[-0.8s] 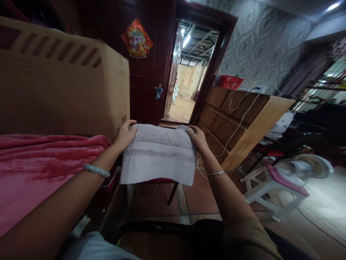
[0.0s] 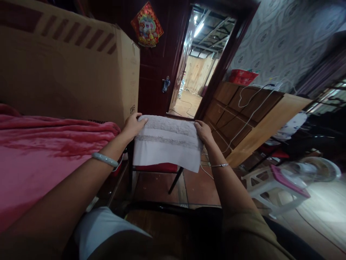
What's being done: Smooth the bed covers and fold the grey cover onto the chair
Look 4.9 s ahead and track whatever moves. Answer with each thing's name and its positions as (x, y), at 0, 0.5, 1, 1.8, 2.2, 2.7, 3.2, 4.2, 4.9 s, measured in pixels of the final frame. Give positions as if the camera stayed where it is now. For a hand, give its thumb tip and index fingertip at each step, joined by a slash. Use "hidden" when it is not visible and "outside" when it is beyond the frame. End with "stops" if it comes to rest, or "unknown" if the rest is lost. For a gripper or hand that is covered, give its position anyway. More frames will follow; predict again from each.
grey fabric cover: (168, 142) (166, 141) (166, 141) (166, 142) (167, 143) (150, 155) (150, 155) (150, 155) hidden
left hand: (146, 119)/(142, 114) (144, 125)/(141, 129) unknown
right hand: (195, 123)/(193, 121) (195, 123)/(193, 121) (195, 122)/(193, 120) (188, 118)/(192, 111) (168, 131)/(170, 120) unknown

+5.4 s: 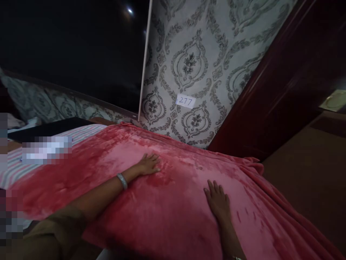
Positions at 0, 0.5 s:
left hand: (160, 171)/(161, 160) (115, 139)/(116, 139)

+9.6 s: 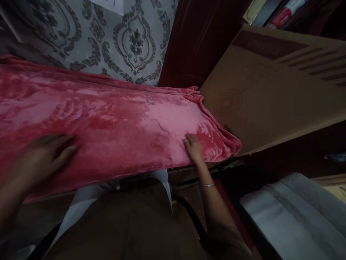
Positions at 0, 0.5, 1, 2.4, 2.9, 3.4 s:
right hand: (184, 141)/(184, 135) (155, 152)/(151, 145) (155, 151)/(152, 150) (149, 142)/(143, 142) (147, 144)/(144, 144) (147, 144)/(144, 145)

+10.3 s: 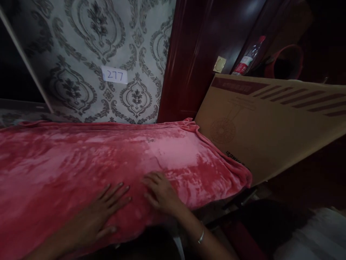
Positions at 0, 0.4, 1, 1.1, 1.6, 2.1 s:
left hand: (114, 225)/(127, 197) (116, 187)/(124, 175) (119, 160)/(118, 152) (117, 159)/(118, 152) (112, 157)/(112, 150) (122, 165)/(132, 163)
right hand: (144, 200)/(140, 185) (150, 181)/(147, 172) (164, 162)/(165, 155) stops

